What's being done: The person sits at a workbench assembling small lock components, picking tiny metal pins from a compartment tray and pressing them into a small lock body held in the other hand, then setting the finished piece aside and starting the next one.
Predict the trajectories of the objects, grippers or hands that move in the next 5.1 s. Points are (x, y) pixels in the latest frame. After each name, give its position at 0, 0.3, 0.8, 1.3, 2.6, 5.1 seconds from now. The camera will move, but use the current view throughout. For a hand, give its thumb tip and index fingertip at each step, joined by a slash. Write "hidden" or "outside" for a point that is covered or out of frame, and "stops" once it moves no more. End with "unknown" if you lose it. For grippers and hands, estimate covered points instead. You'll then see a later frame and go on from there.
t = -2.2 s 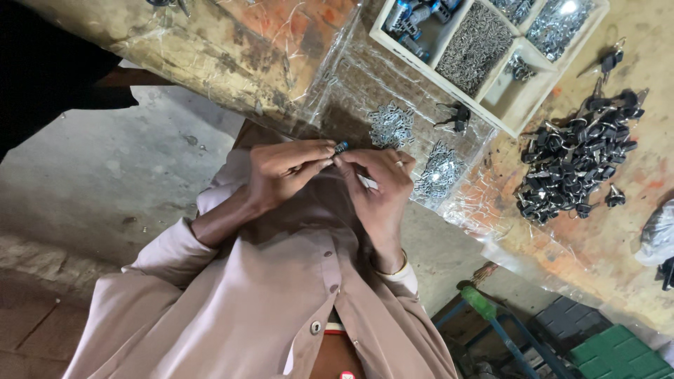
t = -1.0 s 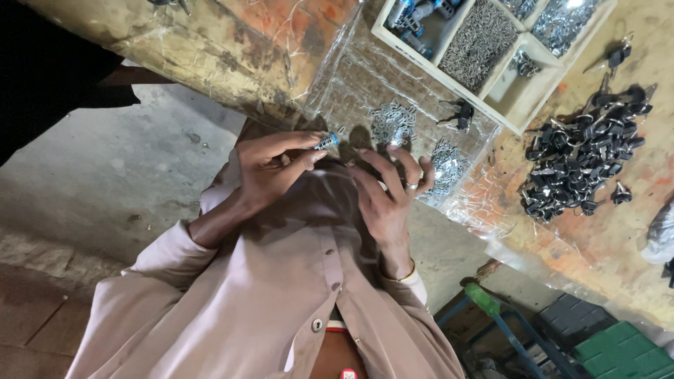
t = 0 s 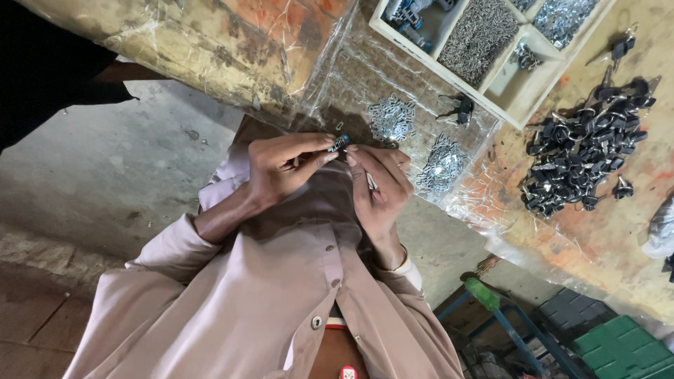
small lock cylinder with blue end: (338, 143) (341, 145) (339, 143) (336, 141) (378, 159) hidden
pair of black-headed keys on a ring: (460, 108) (460, 108) (460, 108) (460, 108) (474, 110) hidden
left hand: (329, 154)/(328, 138) (325, 156)/(329, 141) (321, 156)/(327, 143) (324, 152)/(323, 137) (369, 163)/(379, 149) (343, 85)/(367, 42)
right hand: (349, 157)/(352, 149) (343, 158)/(359, 142) (336, 157)/(344, 146) (349, 167)/(353, 159) (465, 109)/(488, 108) outside

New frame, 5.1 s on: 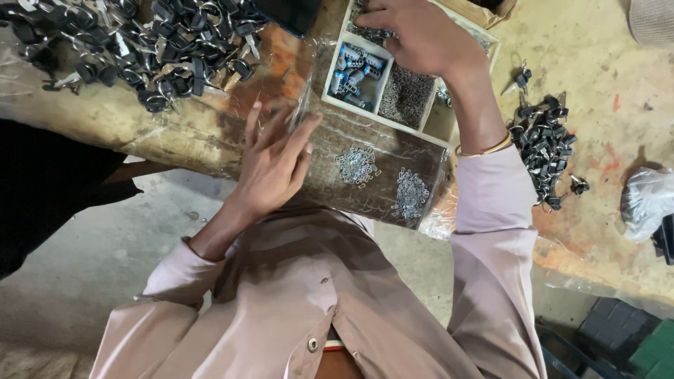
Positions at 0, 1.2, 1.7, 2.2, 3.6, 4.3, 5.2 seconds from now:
handful of small silver lock wafers: hidden hidden hidden (373, 19) (307, 157) stops
left hand: (306, 146)/(316, 114) (319, 15)/(333, 3) unknown

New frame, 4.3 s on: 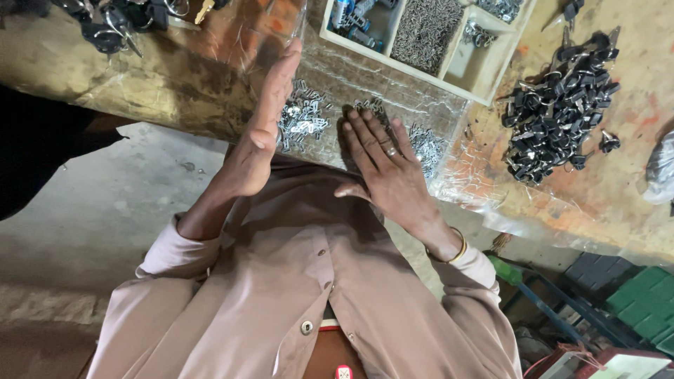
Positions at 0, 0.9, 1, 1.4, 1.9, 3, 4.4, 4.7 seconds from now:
handful of small silver lock wafers: (301, 116) (302, 111) (304, 110) (313, 110) (285, 120) (300, 115) stops
left hand: (255, 143)/(289, 54) (245, 137)/(300, 57) (240, 134)/(298, 57) (281, 168)/(309, 81) (207, 139)/(254, 67) (247, 157)/(276, 63) (328, 80)/(332, 55) (351, 34)/(361, 26)
right hand: (334, 193)/(351, 122) (286, 193)/(279, 153) (292, 189)/(288, 150) (300, 184)/(303, 142) (291, 140)/(294, 92) (308, 154)/(324, 104) (497, 127)/(508, 121) (507, 133)/(514, 136)

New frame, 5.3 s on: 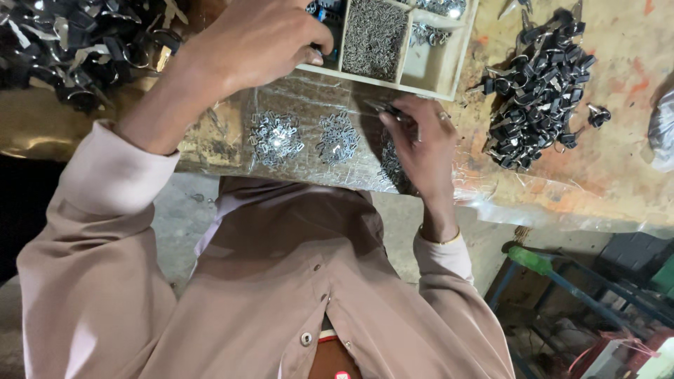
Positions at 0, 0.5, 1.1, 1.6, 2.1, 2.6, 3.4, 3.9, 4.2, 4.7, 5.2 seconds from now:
pair of black-headed keys on a ring: (396, 114) (390, 101) stops
small lock cylinder with blue end: hidden hidden (330, 20) (370, 9) (370, 5) (370, 12) (366, 20) (363, 24) (372, 18) (372, 9) (371, 17)
left hand: (317, 62)/(322, 50) (323, 52)/(319, 32) (337, 34)/(326, 15) (361, 21)/outside (363, 19)/outside (367, 29)/(365, 1) (365, 32)/(362, 7) (364, 36)/(362, 12) (364, 29)/(365, 6) (365, 23)/outside (364, 28)/(368, 7)
right hand: (386, 117)/(401, 105) (384, 68)/(386, 57) (384, 32)/(383, 19) (390, 27)/(395, 13) (399, 7)/outside (389, 20)/(386, 9) (380, 22)/(373, 10) (374, 34)/(369, 18) (400, 24)/outside (396, 42)/(402, 27) (389, 254)/(377, 282)

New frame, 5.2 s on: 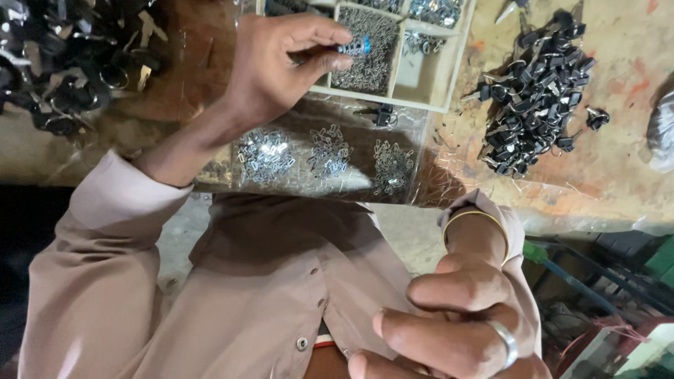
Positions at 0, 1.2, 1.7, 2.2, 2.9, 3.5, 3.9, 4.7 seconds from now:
right hand: (370, 316)/(356, 352) (378, 45)/(386, 40) (361, 53)/(363, 39) (368, 60)/(374, 48) (366, 47)/(365, 36) (368, 53)/(367, 41) (366, 54)/(363, 41) (384, 45)/(388, 30)

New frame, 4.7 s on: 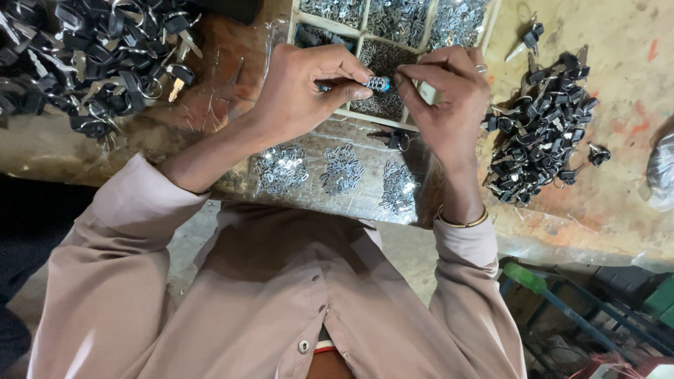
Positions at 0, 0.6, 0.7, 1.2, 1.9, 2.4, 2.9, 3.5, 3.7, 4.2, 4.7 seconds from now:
pair of black-headed keys on a ring: (395, 138) (395, 138) (395, 138) (395, 138) (385, 143) (388, 150) stops
small lock cylinder with blue end: (377, 83) (376, 84) (376, 84) (373, 85) (373, 87) (305, 163) (306, 220) (318, 217) (300, 214) (285, 213) (284, 212)
left hand: (366, 91)/(365, 78) (363, 92)/(364, 79) (364, 92)/(364, 77) (365, 94)/(366, 80) (363, 94)/(359, 81) (296, 168)/(289, 159) (298, 228)/(296, 214) (307, 228)/(306, 217) (292, 225)/(288, 213) (279, 224)/(274, 212) (279, 224)/(273, 213)
right hand: (400, 80)/(405, 66) (394, 82)/(393, 71) (395, 82)/(395, 70) (389, 94)/(386, 79) (393, 158)/(396, 148) (298, 229)/(307, 194) (327, 229)/(328, 225) (324, 227)/(333, 219) (317, 222)/(310, 209) (307, 231)/(315, 208) (313, 227)/(299, 210)

